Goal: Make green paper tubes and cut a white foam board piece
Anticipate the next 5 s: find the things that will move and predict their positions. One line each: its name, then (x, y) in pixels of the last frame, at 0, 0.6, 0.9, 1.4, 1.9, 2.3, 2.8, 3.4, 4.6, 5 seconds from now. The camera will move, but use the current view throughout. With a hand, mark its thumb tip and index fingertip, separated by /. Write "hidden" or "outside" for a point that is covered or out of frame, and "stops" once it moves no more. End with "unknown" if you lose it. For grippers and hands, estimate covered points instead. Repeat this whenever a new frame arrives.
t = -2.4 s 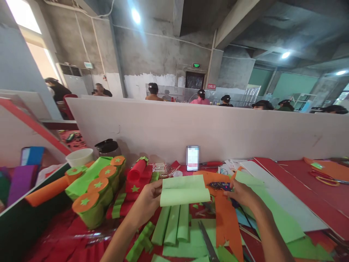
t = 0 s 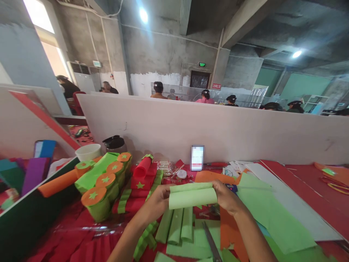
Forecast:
light green paper tube: (193, 196) (192, 198) (192, 197) (191, 199) (193, 200) (192, 207) (193, 197) (196, 192) (187, 188) (186, 186)
left hand: (186, 201)/(191, 192) (189, 203)/(195, 196) (186, 204)/(191, 202) (186, 203)/(191, 196) (185, 201)/(187, 194) (188, 210)/(195, 200) (180, 197)/(184, 193) (176, 187)/(171, 187) (175, 199)/(182, 191) (176, 198)/(175, 193)
right hand: (201, 194)/(196, 197) (200, 195)/(194, 195) (200, 192)/(192, 190) (200, 195)/(193, 189) (204, 197)/(197, 191) (205, 199)/(196, 197) (210, 187)/(205, 189) (214, 182)/(217, 189) (207, 182)/(203, 179) (211, 178)/(206, 173)

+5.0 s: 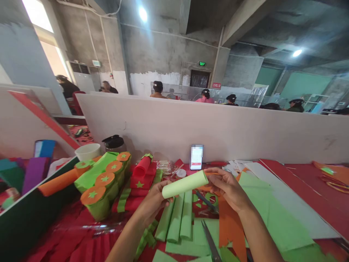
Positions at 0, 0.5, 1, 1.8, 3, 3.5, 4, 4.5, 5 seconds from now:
light green paper tube: (185, 185) (193, 190) (195, 193) (174, 182) (176, 219) (175, 192) (175, 199) stops
light green paper tube: (164, 221) (164, 221) (164, 221) (164, 221) (185, 216) (181, 192) (182, 194) (181, 198) (182, 197)
light green paper tube: (176, 219) (176, 219) (176, 219) (176, 219) (193, 213) (190, 193) (189, 205) (190, 201) (191, 200)
light green paper tube: (186, 216) (186, 216) (186, 216) (186, 216) (201, 215) (199, 195) (201, 200) (201, 197) (202, 196)
left hand: (175, 197)/(175, 192) (176, 198)/(177, 196) (180, 195)/(176, 196) (177, 177)/(177, 176) (186, 206)/(175, 185) (186, 192)/(175, 167) (189, 203)/(186, 187) (187, 200)/(183, 181) (186, 209)/(184, 190)
right hand: (210, 177)/(205, 172) (209, 189)/(203, 182) (209, 192)/(200, 181) (198, 204)/(191, 179) (189, 203)/(192, 182) (191, 191)/(190, 178) (194, 214)/(191, 185) (192, 209)/(191, 190) (193, 212)/(192, 195)

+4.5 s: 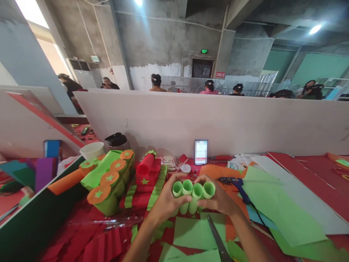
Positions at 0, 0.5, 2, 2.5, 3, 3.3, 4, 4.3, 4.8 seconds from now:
light green paper tube: (178, 193) (179, 195) hidden (168, 206) stops
light green paper tube: (186, 195) (187, 194) (178, 206) stops
light green paper tube: (195, 198) (197, 197) (188, 207) stops
light green paper tube: (207, 195) (208, 194) (195, 203) (196, 199) (206, 221) stops
light green paper sheets: (278, 204) (278, 204) (278, 204) (278, 204) (278, 204) (272, 199) (270, 199) (273, 201) (269, 200)
left hand: (193, 198)/(187, 178) (192, 206)/(189, 187) unknown
right hand: (198, 206)/(197, 187) (200, 209)/(197, 191) (198, 211)/(192, 189) (198, 206)/(192, 186) (223, 200)/(217, 186) (293, 196)/(279, 184) (316, 230)/(281, 195) (320, 227)/(288, 196) (299, 216)/(283, 189)

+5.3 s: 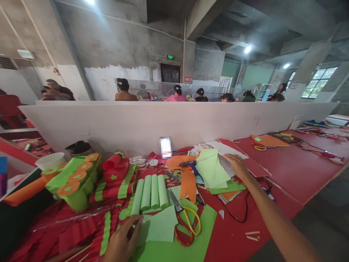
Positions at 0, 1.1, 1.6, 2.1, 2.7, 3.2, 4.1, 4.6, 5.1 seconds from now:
light green paper tube: (137, 196) (137, 196) (137, 196) (137, 196) (137, 196) (140, 194) (147, 201) (151, 204) (154, 206)
white foam board piece: hidden (153, 206) (170, 192) (193, 181) (186, 188) (179, 191) stops
light green paper sheets: (212, 168) (209, 178) stops
left hand: (141, 223)/(143, 223) (132, 217)/(138, 210) (138, 219)/(143, 212) (133, 219)/(136, 211) (136, 221)/(138, 210) (139, 203)/(137, 193) (142, 206)/(146, 191) (148, 205)/(152, 197) (150, 207)/(153, 195)
right hand: (232, 163)/(222, 156) (172, 211)/(176, 191) (185, 199)/(184, 192) (198, 194)/(200, 187) (197, 194)/(198, 187) (195, 194)/(193, 187) (191, 195)/(190, 189) stops

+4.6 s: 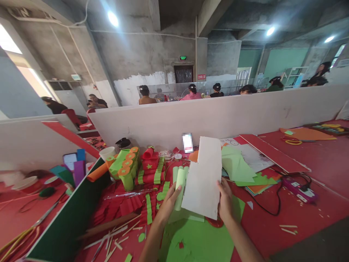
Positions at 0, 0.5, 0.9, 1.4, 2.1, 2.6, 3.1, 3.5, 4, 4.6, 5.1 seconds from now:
light green paper tube: (179, 189) (182, 191) (181, 192) (181, 193) (172, 190) (176, 193) (178, 196) (178, 201) (178, 198) (172, 200) (171, 199)
white foam board piece: (204, 178) (205, 179) (203, 179) (202, 179) (203, 179) (202, 180) (202, 179) (199, 179) (196, 177) (190, 181) (189, 178)
right hand: (219, 181)/(216, 177) (217, 181)/(215, 176) (215, 181)/(213, 177) (214, 181)/(211, 178) (216, 180)/(213, 177) (215, 181)/(212, 177) (214, 181)/(211, 179) (212, 183)/(209, 180) (208, 185)/(209, 179) (204, 187)/(203, 177) (203, 187)/(203, 177)

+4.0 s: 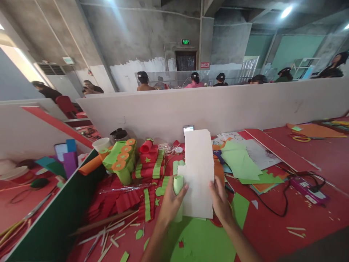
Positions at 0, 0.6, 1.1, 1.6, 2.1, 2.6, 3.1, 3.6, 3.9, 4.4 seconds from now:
light green paper tube: (178, 198) (172, 199) (172, 198) (168, 196) (162, 195) (161, 196) (169, 197) (162, 195) (165, 197) (170, 195)
white foam board piece: (198, 175) (192, 179) (191, 175) (186, 172) (178, 170) (179, 171) (189, 174) (180, 171) (183, 172) (188, 171)
grey-blue pen: hidden hidden hidden hidden hidden (199, 164) (204, 156) (204, 153) (204, 152) (218, 151)
left hand: (187, 185)/(182, 178) (180, 183)/(178, 179) (181, 183)/(178, 179) (176, 181)/(173, 178) (169, 179)/(166, 177) (168, 178)/(165, 176) (178, 182)/(174, 180) (169, 178)/(166, 176) (173, 179)/(169, 177) (179, 182)/(175, 181)
right hand: (211, 183)/(211, 176) (207, 186)/(205, 175) (206, 186)/(205, 174) (217, 181)/(215, 173) (208, 183)/(208, 184) (203, 169)/(202, 166) (206, 160)/(202, 158) (206, 158)/(204, 162) (206, 157)/(203, 162) (206, 157)/(204, 156)

